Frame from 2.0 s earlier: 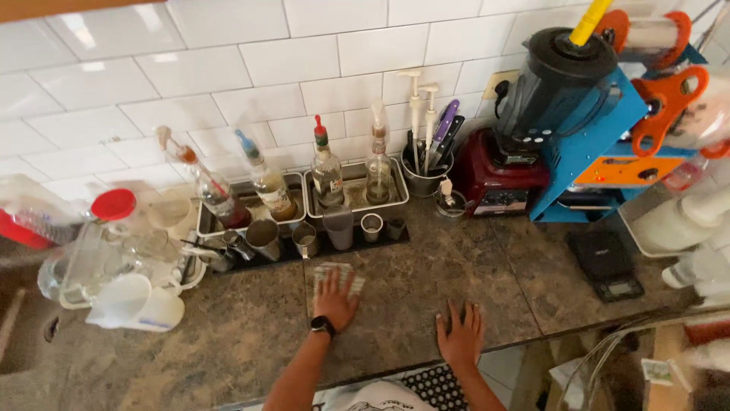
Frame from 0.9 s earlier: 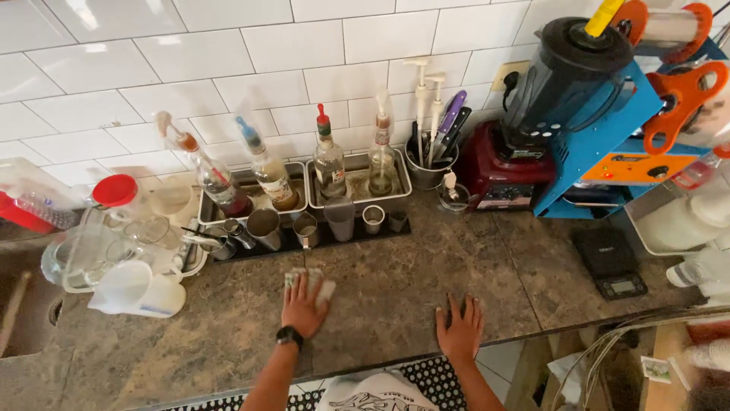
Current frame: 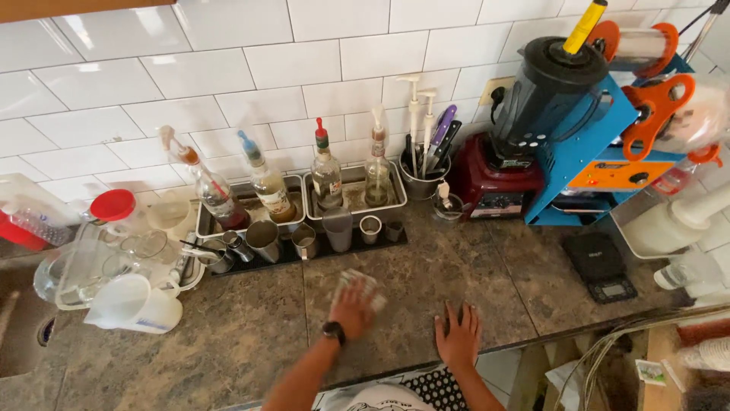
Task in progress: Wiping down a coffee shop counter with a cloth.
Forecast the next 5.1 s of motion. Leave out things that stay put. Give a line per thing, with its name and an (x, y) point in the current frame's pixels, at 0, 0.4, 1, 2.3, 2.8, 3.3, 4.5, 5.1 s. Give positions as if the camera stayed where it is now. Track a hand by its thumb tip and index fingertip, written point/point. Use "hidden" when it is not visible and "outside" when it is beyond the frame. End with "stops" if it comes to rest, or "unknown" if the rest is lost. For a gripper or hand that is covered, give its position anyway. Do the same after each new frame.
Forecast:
green and white checked cloth: (360, 293) (310, 312) (279, 325) (343, 310) (350, 291) (331, 268) (407, 155) (387, 153)
left hand: (371, 314)/(371, 288) (331, 323)/(324, 301) (303, 334)/(291, 309) (358, 330)/(357, 306) (326, 301)/(322, 277) (346, 287)/(346, 262) (359, 141)/(348, 123) (369, 157)/(364, 140)

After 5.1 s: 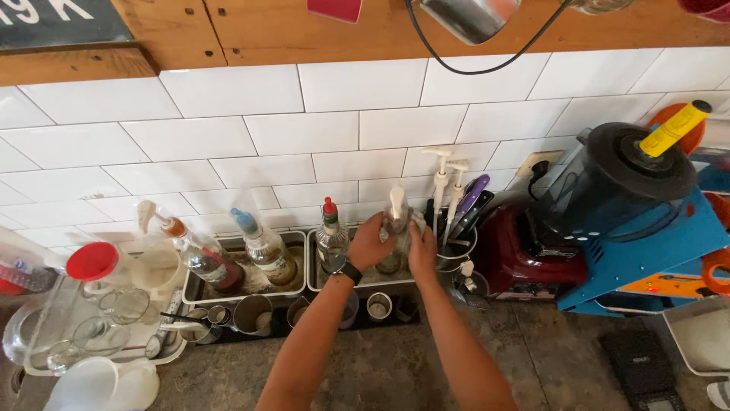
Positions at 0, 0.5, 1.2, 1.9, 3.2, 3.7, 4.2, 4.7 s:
green and white checked cloth: (415, 229) (409, 236) (406, 241) (404, 238) (341, 227) (337, 230) (334, 232) (336, 238)
left hand: (393, 234)/(389, 210) (392, 235)/(385, 216) (391, 239)/(385, 218) (390, 238)/(384, 222) (331, 234)/(322, 219) stops
right hand: (409, 215)/(425, 220) (406, 231)/(420, 223) (403, 244)/(412, 232) (403, 242)/(413, 236) (339, 234)/(352, 222) (336, 237)/(347, 223) (329, 235)/(344, 220) (337, 249)/(342, 222)

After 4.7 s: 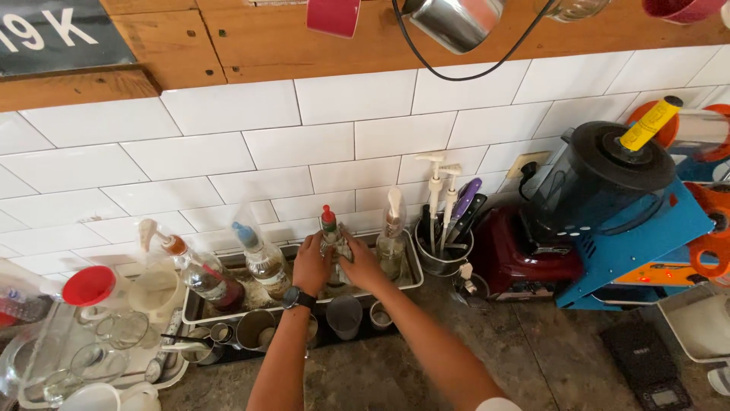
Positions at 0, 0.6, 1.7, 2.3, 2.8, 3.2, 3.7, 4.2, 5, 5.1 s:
green and white checked cloth: (338, 245) (338, 250) (355, 263) (388, 406) outside outside outside outside outside outside
left hand: (330, 245)/(322, 231) (329, 244)/(322, 230) (330, 241)/(321, 224) (390, 403)/(390, 383) outside/(395, 405) outside (358, 408)/(364, 392) outside/(387, 410) outside outside
right hand: (340, 256)/(343, 230) (339, 260)/(341, 234) (348, 261)/(358, 246) (384, 393)/(379, 376) outside/(400, 376) outside outside/(404, 394) outside/(416, 408) outside outside

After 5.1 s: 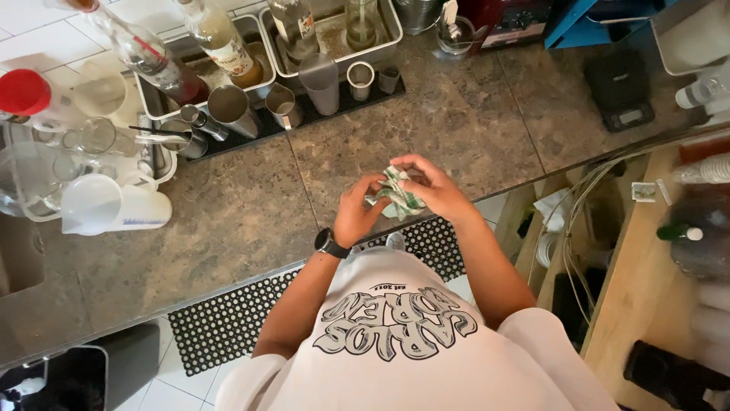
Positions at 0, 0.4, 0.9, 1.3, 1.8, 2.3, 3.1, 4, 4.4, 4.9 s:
green and white checked cloth: (400, 193) (397, 192) (399, 189) (396, 194) (384, 195) (375, 186) (400, 135) (430, 59) (426, 138) (391, 176)
left hand: (390, 199)/(384, 179) (392, 193)/(393, 176) (389, 187)/(385, 185) (380, 192)/(378, 189) (376, 181)/(382, 176) (369, 159)/(377, 152) (357, 89)/(340, 80) outside (374, 192)/(374, 182) (360, 211)/(361, 202)
right hand: (399, 184)/(392, 161) (398, 184)/(391, 159) (401, 187)/(396, 155) (417, 175)/(406, 159) (398, 204)/(396, 169) (384, 194)/(386, 158) (487, 98)/(475, 105) outside (521, 169)/(511, 162) (437, 204)/(434, 204)

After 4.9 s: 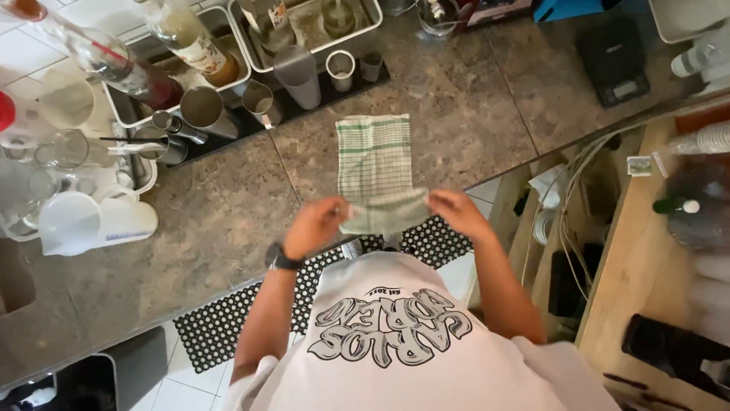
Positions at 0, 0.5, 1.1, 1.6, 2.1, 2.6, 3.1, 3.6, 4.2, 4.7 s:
green and white checked cloth: (378, 174) (381, 162) (379, 163) (379, 159) (379, 156) (383, 135) (374, 128) (382, 127) (393, 143) (397, 146)
left hand: (346, 213)/(346, 204) (369, 203)/(358, 180) (359, 209)/(346, 207) (359, 198)/(351, 196) (351, 180)/(340, 176) (338, 114)/(328, 102) (325, 112)/(315, 103) (325, 107)/(326, 94) (335, 119)/(337, 112) (338, 115)/(346, 113)
right hand: (427, 200)/(424, 199) (418, 169)/(427, 165) (406, 203)/(417, 207) (405, 192)/(415, 194) (414, 173)/(420, 171) (434, 96)/(442, 78) (427, 111)/(428, 95) (431, 123)/(438, 95) (443, 119)/(449, 93) (443, 121)/(450, 98)

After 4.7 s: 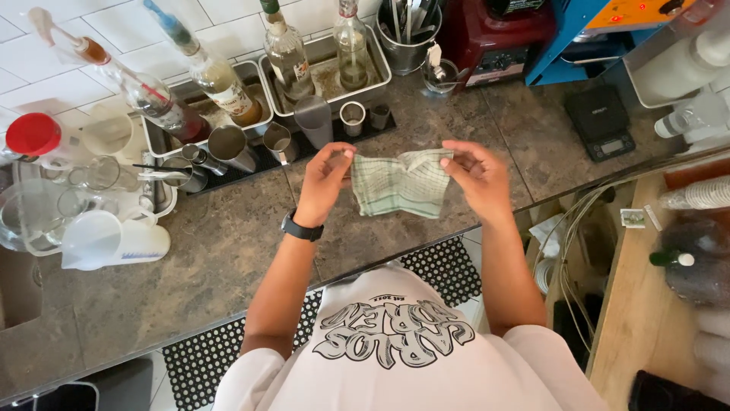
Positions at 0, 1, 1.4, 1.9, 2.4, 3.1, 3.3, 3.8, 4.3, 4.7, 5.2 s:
green and white checked cloth: (399, 184) (390, 192) (380, 192) (373, 202) (374, 210) (376, 213) (376, 211) (375, 205) (379, 212) (381, 222) (396, 180)
left hand: (347, 155)/(355, 154) (344, 182)/(342, 178) (343, 159)/(341, 155) (343, 223)/(343, 217) (363, 223)/(363, 201) (345, 209)/(337, 196) (342, 206)/(342, 194) (366, 207)/(359, 184) (375, 214)/(365, 199) (379, 210)/(376, 196) (315, 221)/(306, 210)
right hand: (441, 163)/(447, 144) (444, 181)/(441, 174) (412, 151)/(414, 144) (412, 205)/(409, 201) (381, 219)/(382, 199) (402, 198)/(411, 187) (405, 196)/(410, 182) (381, 218)/(378, 196) (381, 224)/(393, 196) (379, 227)/(384, 210) (400, 195)/(401, 170)

